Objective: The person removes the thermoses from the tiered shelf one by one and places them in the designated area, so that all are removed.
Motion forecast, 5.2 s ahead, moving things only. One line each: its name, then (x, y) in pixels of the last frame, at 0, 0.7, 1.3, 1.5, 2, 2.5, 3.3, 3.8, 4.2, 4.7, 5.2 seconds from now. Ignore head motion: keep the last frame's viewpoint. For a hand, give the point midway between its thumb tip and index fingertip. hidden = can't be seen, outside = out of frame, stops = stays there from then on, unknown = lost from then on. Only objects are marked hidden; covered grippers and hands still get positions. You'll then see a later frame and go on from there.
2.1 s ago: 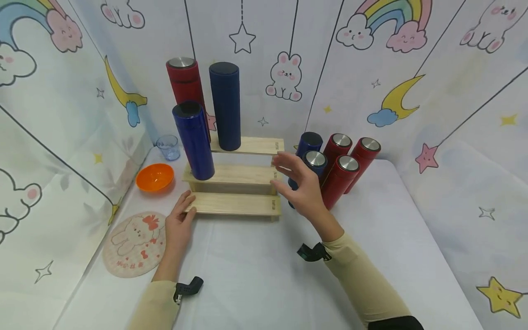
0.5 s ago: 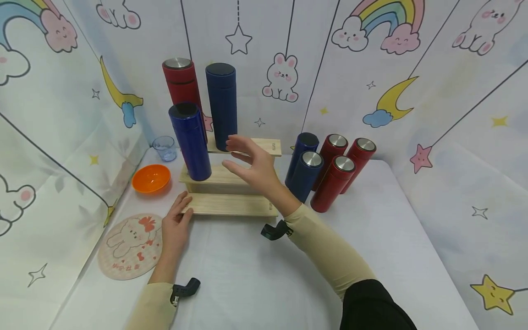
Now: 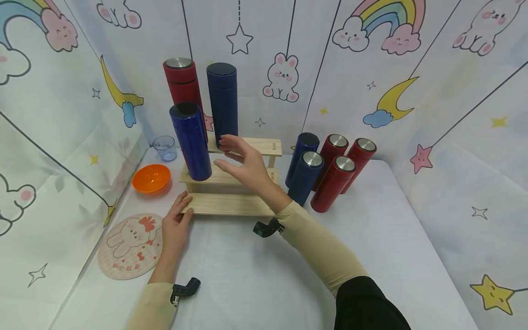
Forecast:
glossy blue thermos: (191, 143) (191, 143) (191, 143) (191, 143) (191, 143) (196, 144) (214, 148) (223, 153) (233, 155) (241, 160) (247, 163)
right hand: (220, 149) (207, 147) (199, 144) (196, 144) (195, 144) (200, 146) (218, 150) (226, 154) (236, 157) (243, 162) (250, 165)

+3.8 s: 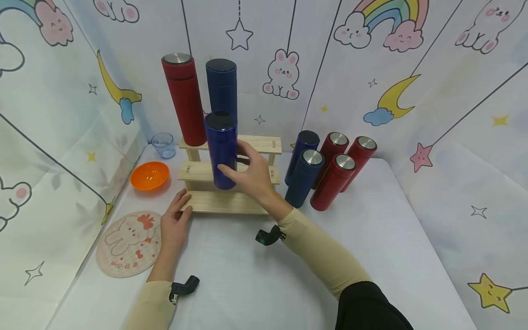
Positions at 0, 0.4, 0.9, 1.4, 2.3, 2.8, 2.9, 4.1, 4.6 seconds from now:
glossy blue thermos: (223, 151) (233, 154) (240, 158) (247, 161) (264, 171) (280, 175) (282, 176) (314, 188) (333, 190)
right hand: (225, 152) (235, 155) (243, 160) (250, 163) (267, 174) (283, 179) (285, 179) (318, 192) (337, 194)

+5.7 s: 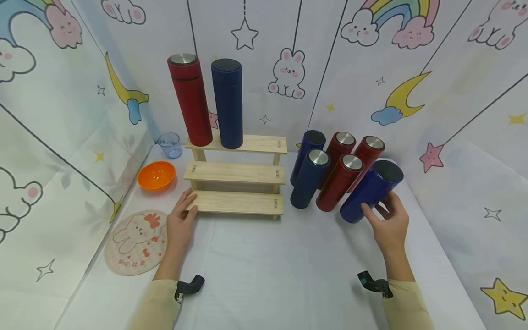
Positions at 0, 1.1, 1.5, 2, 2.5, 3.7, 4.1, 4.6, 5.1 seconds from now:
right hand: (374, 195) (374, 190) (374, 191) (375, 191) (387, 195) (316, 149) (281, 132) (257, 121) (243, 114)

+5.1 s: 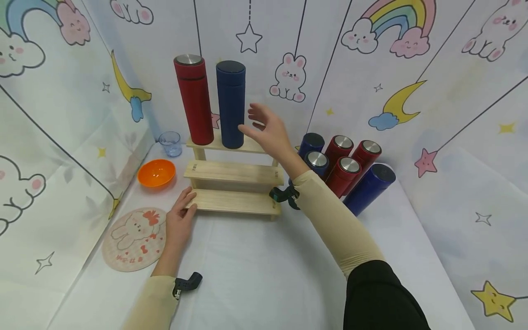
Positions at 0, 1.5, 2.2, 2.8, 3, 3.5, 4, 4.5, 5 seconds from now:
matte navy thermos: (232, 105) (235, 106) (248, 112) (261, 131) (265, 137) (280, 152) (296, 170) (305, 183) (310, 194)
right hand: (245, 115) (236, 112) (248, 120) (261, 141) (265, 146) (280, 161) (294, 178) (304, 191) (310, 202)

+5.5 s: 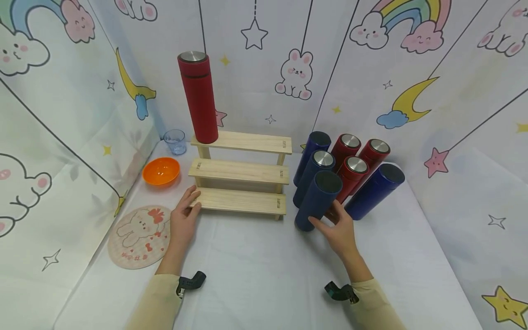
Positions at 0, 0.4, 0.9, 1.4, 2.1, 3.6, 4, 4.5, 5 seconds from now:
matte navy thermos: (318, 201) (317, 203) (317, 203) (315, 203) (306, 208) stops
right hand: (318, 208) (316, 210) (316, 210) (317, 210) (334, 196) (318, 165) (304, 144) (284, 114) (262, 97)

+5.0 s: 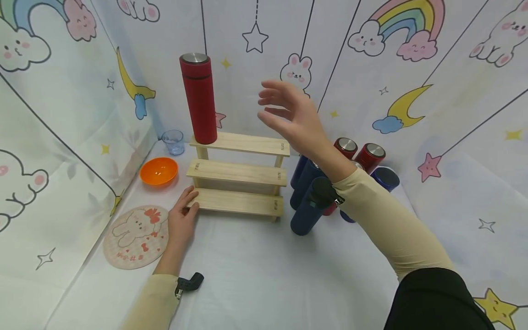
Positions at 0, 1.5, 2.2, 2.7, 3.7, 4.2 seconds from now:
red thermos with steel top: (200, 99) (200, 99) (200, 99) (199, 98) (209, 108) (215, 128)
right hand: (263, 99) (218, 88) (208, 94) (202, 103) (210, 114) (217, 135)

